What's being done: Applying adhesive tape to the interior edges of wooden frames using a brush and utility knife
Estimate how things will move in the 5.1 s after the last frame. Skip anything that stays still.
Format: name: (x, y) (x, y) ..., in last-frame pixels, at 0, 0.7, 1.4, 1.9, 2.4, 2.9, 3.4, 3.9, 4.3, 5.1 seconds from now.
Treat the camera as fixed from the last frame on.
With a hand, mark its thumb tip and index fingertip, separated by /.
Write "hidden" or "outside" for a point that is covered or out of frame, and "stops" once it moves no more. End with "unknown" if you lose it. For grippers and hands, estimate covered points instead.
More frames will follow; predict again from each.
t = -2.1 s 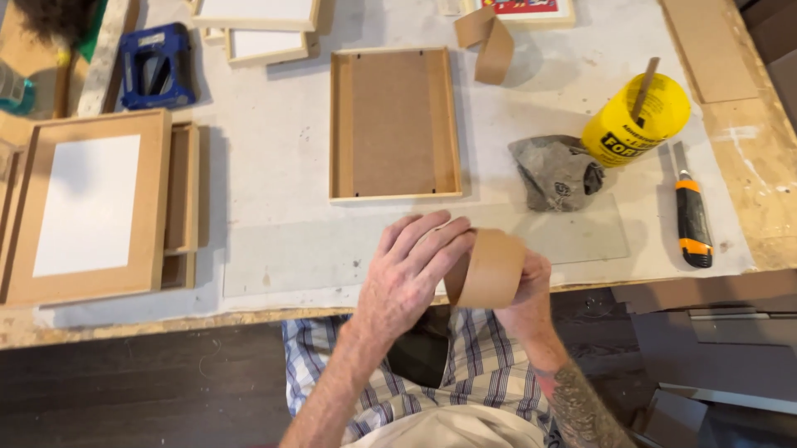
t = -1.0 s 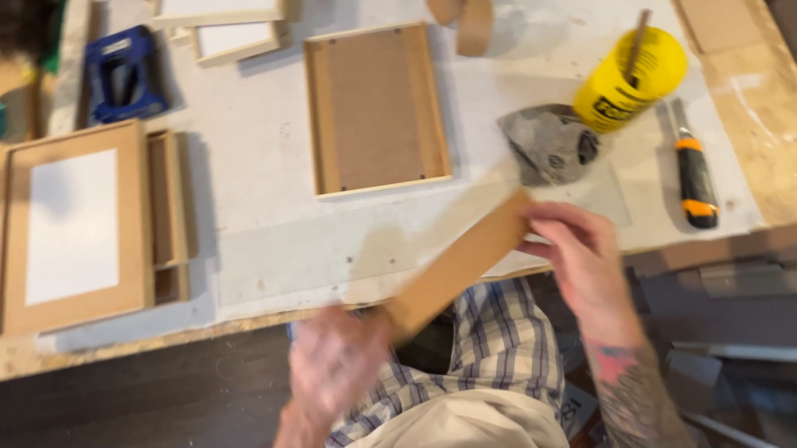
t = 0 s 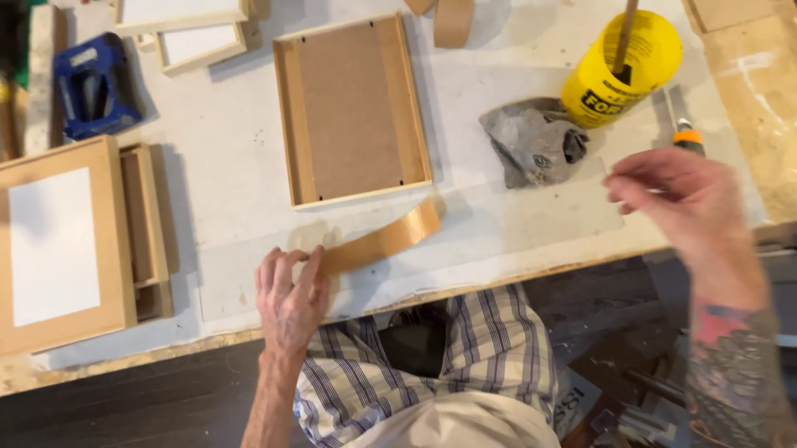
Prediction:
black foam brush with wooden handle: (625, 40) (660, 30) (749, 1) (439, 220) (330, 247) (381, 231) (317, 258) (324, 248) (465, 184) (279, 267)
left hand: (313, 266)/(314, 247) (635, 107)/(625, 16) (632, 102)/(597, 8) (342, 269)/(324, 259) (317, 262)/(315, 255) (316, 262)/(316, 254) (312, 263)/(314, 258) (317, 265)/(317, 259) (356, 272)/(361, 258) (442, 268)/(412, 262)
right hand: (609, 191)/(610, 173) (642, 38)/(652, 44) outside (468, 213)/(476, 194) (346, 240)/(357, 226) (391, 228)/(401, 215) (340, 252)/(340, 242) (340, 246)/(344, 232) (462, 182)/(475, 166) (298, 263)/(304, 246)

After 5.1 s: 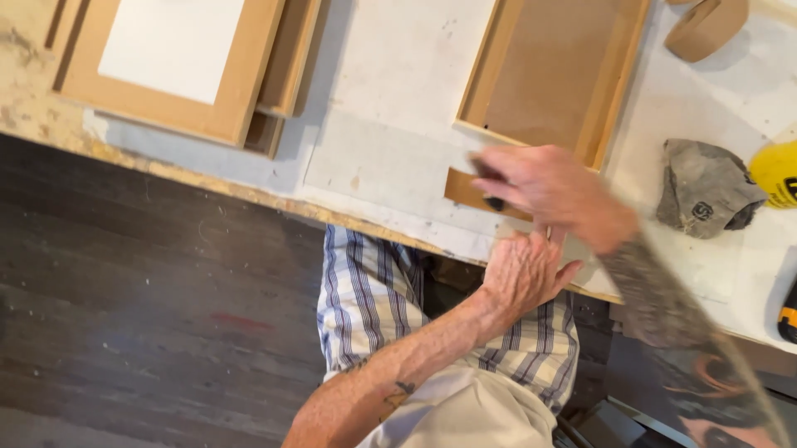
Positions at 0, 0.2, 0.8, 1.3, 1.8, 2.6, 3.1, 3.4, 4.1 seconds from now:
brown paper tape strip: (508, 203) (513, 203) (547, 212) (567, 207) (547, 171) (534, 133) stops
black foam brush with wooden handle: (487, 182) (452, 151) outside outside outside hidden hidden hidden hidden
left hand: (584, 263)/(547, 242) (577, 266)/(550, 241) (555, 226)/(579, 208) (559, 223)/(569, 184) (463, 162)/(475, 116) (472, 103)/(481, 72) stops
right hand: (480, 186)/(492, 173) (456, 159)/(459, 152) outside (635, 224)/(643, 219) (638, 186)/(648, 186) (600, 153)/(608, 163) (598, 159)/(604, 159) (597, 161)/(604, 158) (613, 150)/(629, 144)

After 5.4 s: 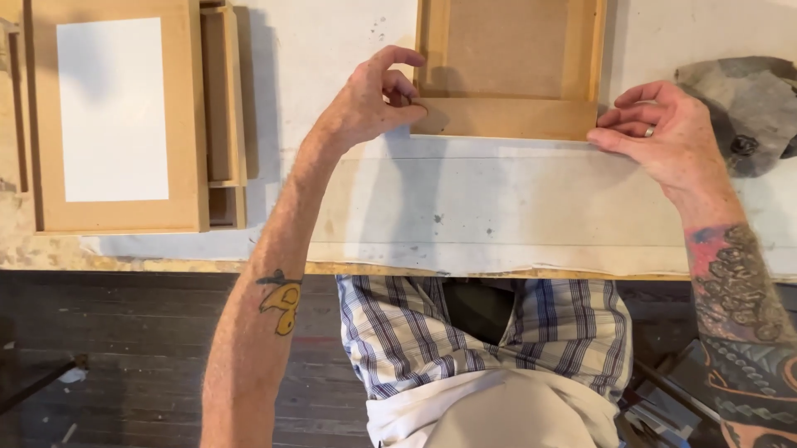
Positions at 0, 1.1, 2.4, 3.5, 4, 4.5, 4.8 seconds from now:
left hand: (415, 112)/(421, 71) (414, 134)/(406, 133) (411, 130)/(404, 136) (424, 143)/(415, 130) (387, 69)/(398, 55) (429, 37)/(417, 12) (415, 35)/(414, 8)
right hand: (593, 139)/(617, 107) (594, 141)/(619, 108) (588, 138)/(600, 118) (586, 177)/(600, 141) (631, 68)/(633, 46) (615, 40)/(620, 22) (614, 40)/(617, 22)

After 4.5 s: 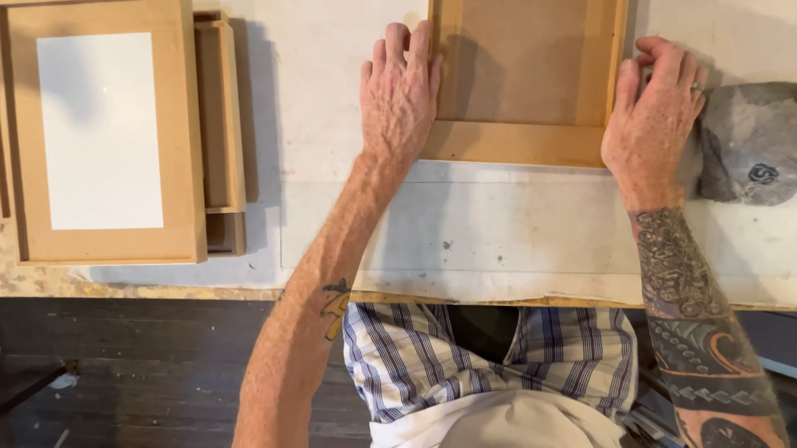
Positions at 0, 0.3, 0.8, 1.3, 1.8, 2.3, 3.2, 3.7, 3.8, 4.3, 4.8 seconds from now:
orange and black utility knife: outside outside outside outside outside outside outside outside outside (492, 236) (449, 222)
left hand: (434, 62)/(422, 37) (420, 60)/(419, 33) (431, 191)/(425, 139) (434, 200)/(431, 155) (452, 67)/(422, 22) (430, 143)/(407, 93) (613, 418)/(622, 381) (430, 200)/(422, 165) (431, 189)/(428, 159) (436, 170)/(428, 142) (436, 170)/(435, 142)
right hand: (629, 72)/(634, 53) (627, 71)/(630, 53) (456, 212)/(463, 159) (644, 208)/(679, 160) (647, 54)/(674, 15) (747, 59)/(746, 9) outside outside outside (479, 228)/(481, 206) (429, 224)/(435, 192)

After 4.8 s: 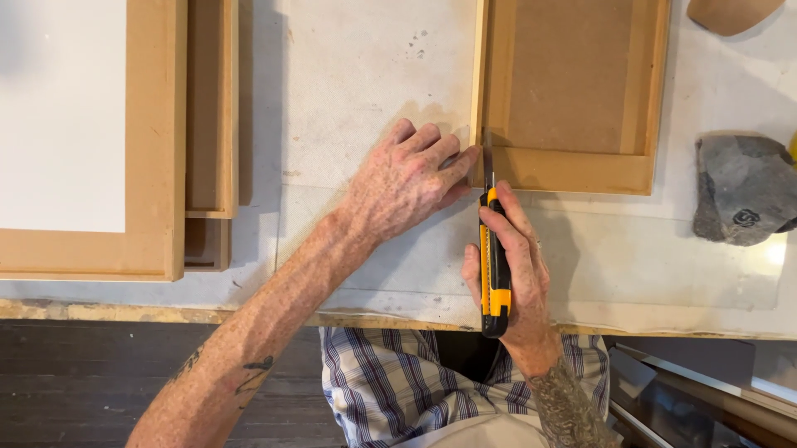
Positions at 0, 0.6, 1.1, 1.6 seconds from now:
orange and black utility knife: (493, 243) (488, 239) (489, 240) (491, 270)
right hand: (470, 244)/(483, 210) (466, 242)/(473, 206) (466, 247)/(473, 211) (467, 280)/(479, 242)

